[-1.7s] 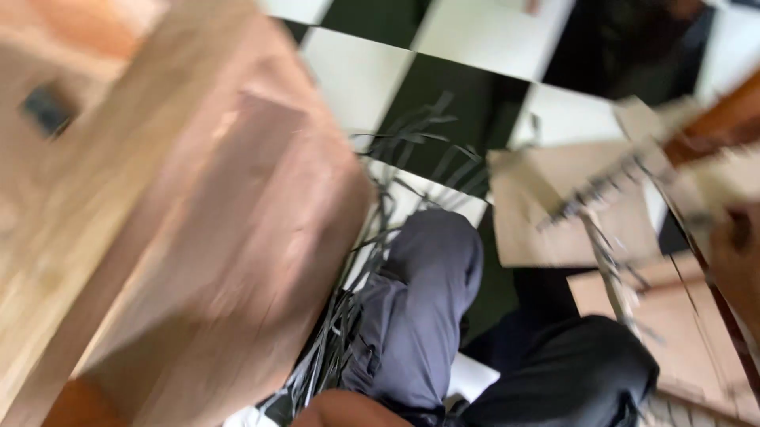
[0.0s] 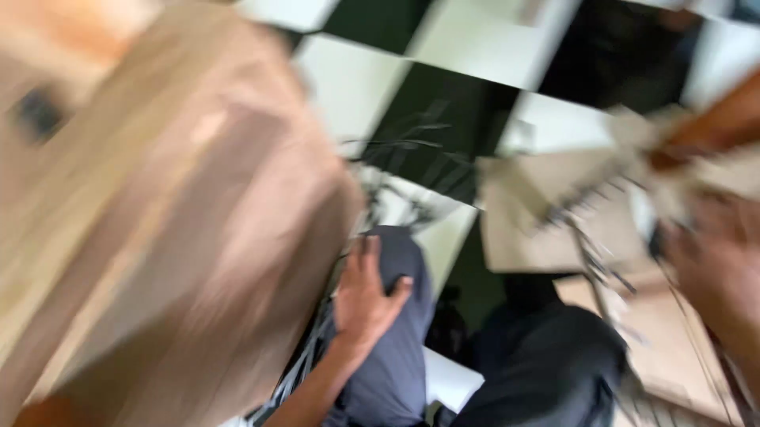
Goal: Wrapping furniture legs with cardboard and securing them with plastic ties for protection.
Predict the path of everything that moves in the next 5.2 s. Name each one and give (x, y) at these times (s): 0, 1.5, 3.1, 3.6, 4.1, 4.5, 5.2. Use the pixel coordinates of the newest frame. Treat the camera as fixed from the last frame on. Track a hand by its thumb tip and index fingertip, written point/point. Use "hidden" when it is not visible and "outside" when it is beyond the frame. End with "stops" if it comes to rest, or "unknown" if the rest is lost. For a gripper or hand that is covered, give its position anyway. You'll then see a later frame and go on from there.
bundle of gray plastic ties: hidden outside outside (549, 419) outside outside outside
left hand: (405, 279)/(373, 235) outside outside outside outside outside outside
right hand: (677, 223)/(697, 194) outside outside (529, 424)/outside outside outside outside

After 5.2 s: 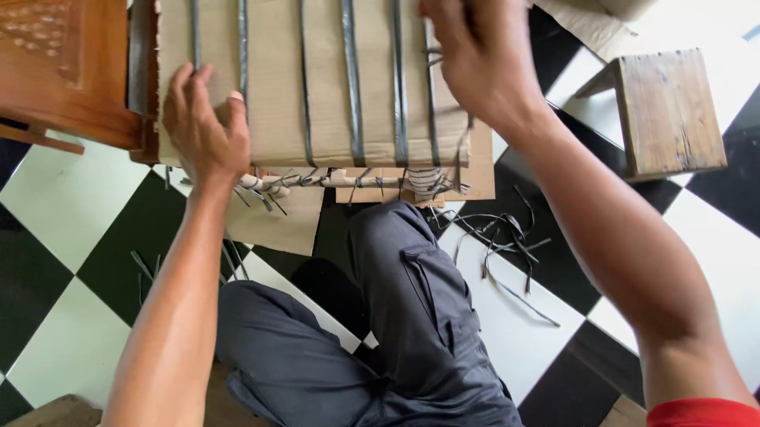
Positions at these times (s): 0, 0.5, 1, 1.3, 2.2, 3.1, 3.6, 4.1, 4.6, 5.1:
bundle of gray plastic ties: (444, 57) (357, 9) (363, 17) (364, 20) (358, 29) outside outside outside outside outside
left hand: (234, 95)/(212, 69) (237, 90)/(205, 56) (249, 88)/(215, 49) (250, 92)/(214, 51) (233, 84)/(200, 51) (343, 181)/(328, 231) outside/(354, 42) outside outside/(344, 35) (465, 28)/(433, 114)
right hand: outside/(421, 17) (366, 19)/(381, 26) (374, 32)/(381, 27) (371, 36)/(385, 30) (382, 56)/(387, 45) outside outside outside outside outside

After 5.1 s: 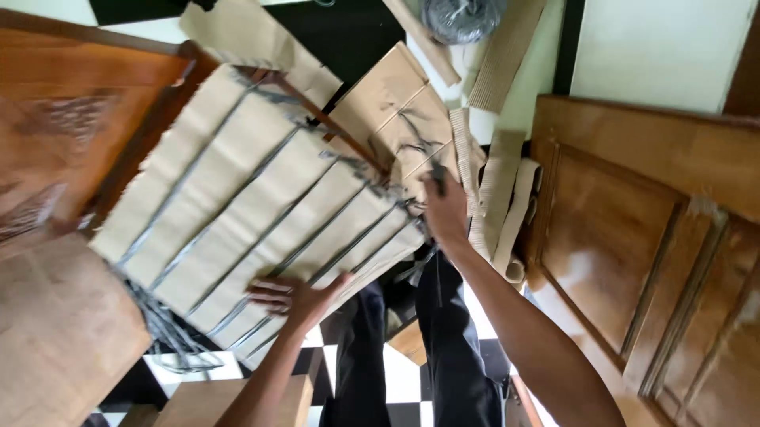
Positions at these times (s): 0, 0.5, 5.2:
bundle of gray plastic ties: (432, 164) (483, 145) hidden
left hand: (346, 281)/(300, 284) (348, 286)/(266, 283) (367, 288)/(258, 280)
right hand: (425, 180)/(420, 179) (469, 159)/(496, 151) outside

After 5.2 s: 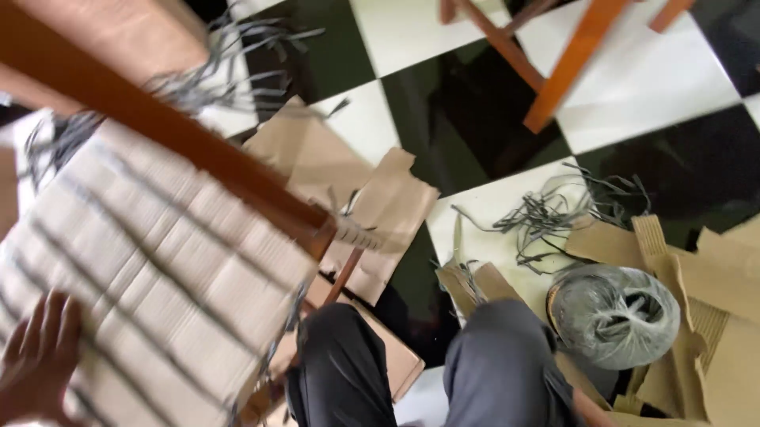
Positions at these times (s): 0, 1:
left hand: outside/(71, 303) (99, 353)/(95, 313)
right hand: (534, 315)/(532, 308) (385, 246)/(381, 253)

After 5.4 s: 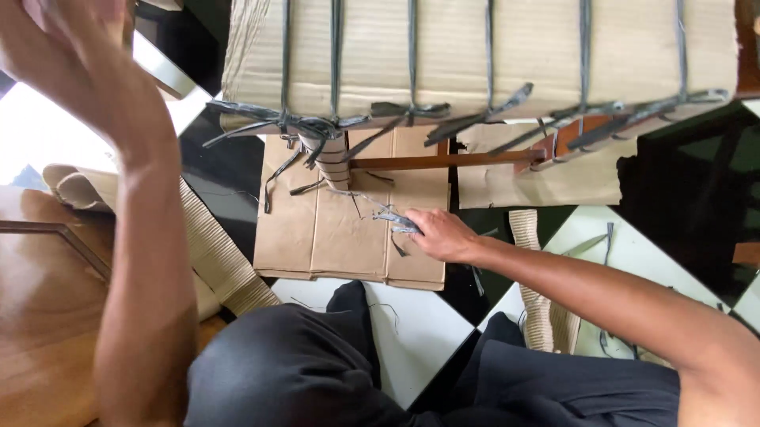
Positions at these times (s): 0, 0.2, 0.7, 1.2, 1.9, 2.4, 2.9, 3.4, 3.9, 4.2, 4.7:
bundle of gray plastic ties: (400, 221) (396, 225) (421, 226) (408, 231) (443, 262) (416, 256) stops
long narrow corrugated cardboard strip: (533, 285) (533, 285) (533, 285) (533, 285) (548, 260) (442, 286) (460, 243) (453, 227) (439, 223) (440, 189) (447, 161)
right hand: (411, 234)/(412, 228) (420, 242)/(413, 221) (533, 227)/(536, 220) (545, 241)/(543, 242) (494, 209)/(501, 208) (469, 227)/(467, 223) (505, 201)/(502, 201) (513, 212)/(503, 204) (500, 214)/(505, 200) (490, 186)/(496, 181) (488, 149)/(494, 148)

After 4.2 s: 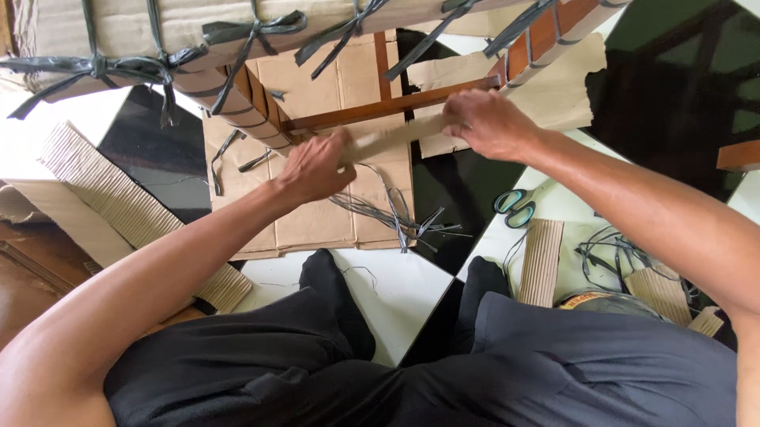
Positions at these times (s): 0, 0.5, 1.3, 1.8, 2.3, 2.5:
long narrow corrugated cardboard strip: (392, 139) (394, 106) (396, 107) (375, 92) (370, 92) (369, 93)
left hand: (354, 168)/(347, 145) (335, 123)/(349, 103) (336, 127)/(343, 112) (311, 105)/(320, 90) (305, 113)/(310, 80) (311, 120)/(316, 73)
right hand: (445, 127)/(452, 121) (437, 85)/(445, 83) (449, 100)/(459, 92) (428, 92)/(441, 84) (435, 102)/(435, 75) (431, 107)/(425, 70)

